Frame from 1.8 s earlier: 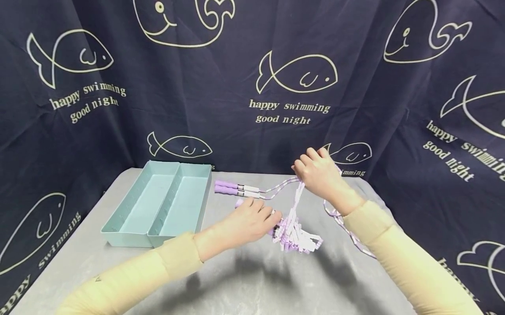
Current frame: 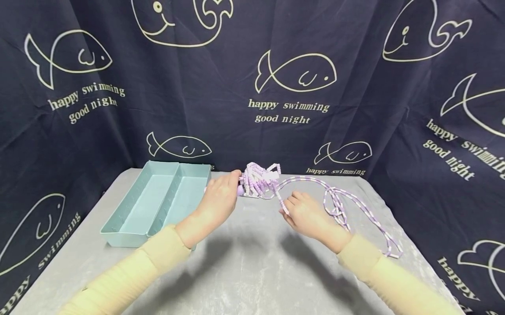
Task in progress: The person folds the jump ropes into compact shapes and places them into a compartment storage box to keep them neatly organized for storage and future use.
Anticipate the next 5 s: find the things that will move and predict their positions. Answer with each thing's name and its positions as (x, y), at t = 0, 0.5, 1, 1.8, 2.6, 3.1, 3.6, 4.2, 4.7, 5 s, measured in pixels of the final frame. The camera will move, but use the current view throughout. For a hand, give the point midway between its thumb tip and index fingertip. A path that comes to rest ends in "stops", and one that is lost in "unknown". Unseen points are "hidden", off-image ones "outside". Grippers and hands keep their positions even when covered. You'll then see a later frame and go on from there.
purple and white beaded jump rope: (254, 181) (255, 182) (256, 183) (251, 179) (250, 178) (260, 190) (273, 196) (275, 208) (279, 221) (281, 224)
left hand: (240, 181) (242, 185) (245, 189) (236, 186) (235, 177) (250, 186) (256, 192) (259, 198) (265, 205) (266, 207)
right hand: (289, 211) (277, 225) (290, 212) (278, 217) (269, 224) (272, 200) (288, 177) (282, 189) (288, 206) (293, 210)

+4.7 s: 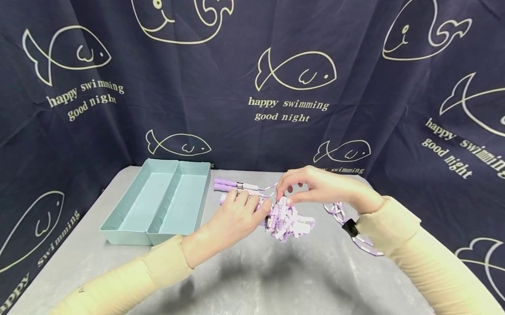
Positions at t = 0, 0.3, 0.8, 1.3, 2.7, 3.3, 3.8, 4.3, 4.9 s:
purple and white beaded jump rope: (279, 219) (281, 221) (280, 220) (279, 220) (284, 217) (278, 220) (278, 227) (281, 231) (270, 217)
left hand: (265, 203) (266, 205) (265, 204) (264, 205) (268, 205) (264, 206) (264, 211) (270, 218) (256, 203)
right hand: (288, 204) (293, 208) (294, 207) (293, 206) (299, 195) (292, 201) (298, 215) (304, 219) (302, 209)

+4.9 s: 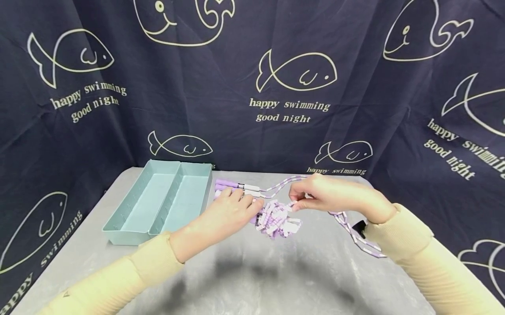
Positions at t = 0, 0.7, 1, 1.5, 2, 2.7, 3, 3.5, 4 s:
purple and white beaded jump rope: (271, 218) (261, 210) (242, 202) (207, 188) (174, 182) (154, 191) (152, 196) (150, 199) (157, 196)
purple and white beaded jump rope: (275, 189) (275, 189) (275, 189) (275, 189) (275, 189) (289, 181) stops
left hand: (256, 204) (246, 204) (229, 198) (195, 190) (167, 189) (146, 203) (148, 207) (147, 211) (151, 197)
right hand: (302, 210) (283, 196) (282, 178) (274, 174) (259, 180) (250, 189) (248, 192) (252, 197) (261, 197)

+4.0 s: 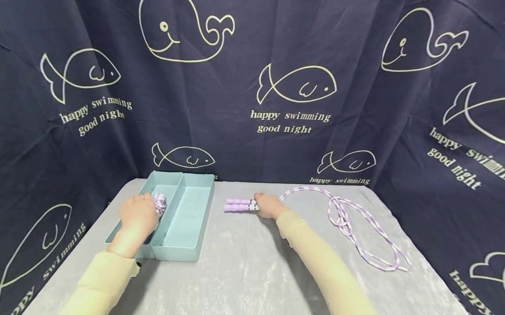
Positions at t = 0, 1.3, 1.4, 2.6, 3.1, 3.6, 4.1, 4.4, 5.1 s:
purple and white beaded jump rope: (158, 206) (148, 215) stops
purple and white beaded jump rope: (288, 192) (270, 189) (270, 190) (273, 211) (269, 209) (266, 208) (275, 203) (275, 198) (271, 192)
left hand: (152, 207) (247, 195) (250, 194) (260, 202) (260, 201) (258, 199) (250, 192) (243, 186) (221, 170)
right hand: (263, 207) (276, 187) (277, 188) (282, 207) (280, 207) (280, 205) (289, 202) (296, 206) (319, 213)

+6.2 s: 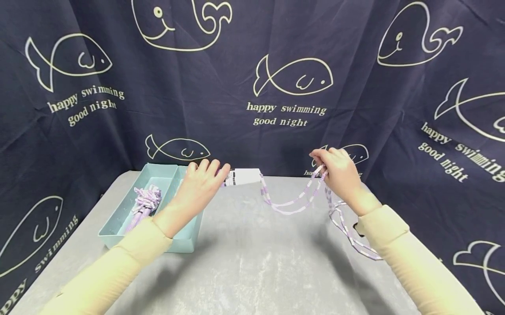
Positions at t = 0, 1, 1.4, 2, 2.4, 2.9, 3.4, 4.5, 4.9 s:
purple and white beaded jump rope: (280, 207) (288, 189) (293, 195) (293, 206) (298, 215) (297, 221) (291, 212) (267, 172) (255, 167)
left hand: (223, 169) (233, 166) (254, 175) (278, 185) (288, 202) (281, 208) (270, 200) (235, 165) (225, 164)
right hand: (320, 155) (309, 141) (300, 140) (294, 145) (292, 147) (302, 142) (312, 148) (321, 177) (316, 178)

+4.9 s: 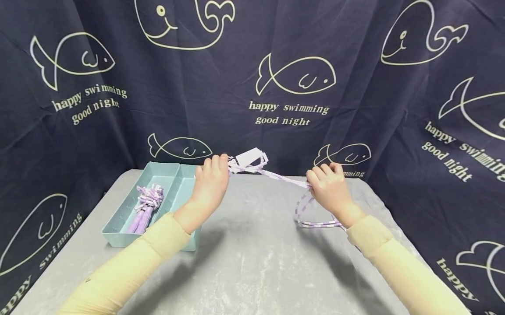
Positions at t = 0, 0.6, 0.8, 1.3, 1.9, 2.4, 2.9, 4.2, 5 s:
purple and white beaded jump rope: (257, 166) (259, 173) (266, 180) (282, 209) (294, 236) (292, 240) (278, 213) (246, 164) (244, 168)
left hand: (227, 163) (233, 168) (240, 174) (263, 196) (279, 216) (279, 217) (264, 195) (228, 164) (225, 169)
right hand: (319, 177) (308, 174) (307, 165) (308, 146) (308, 144) (307, 154) (300, 169) (291, 194) (307, 183)

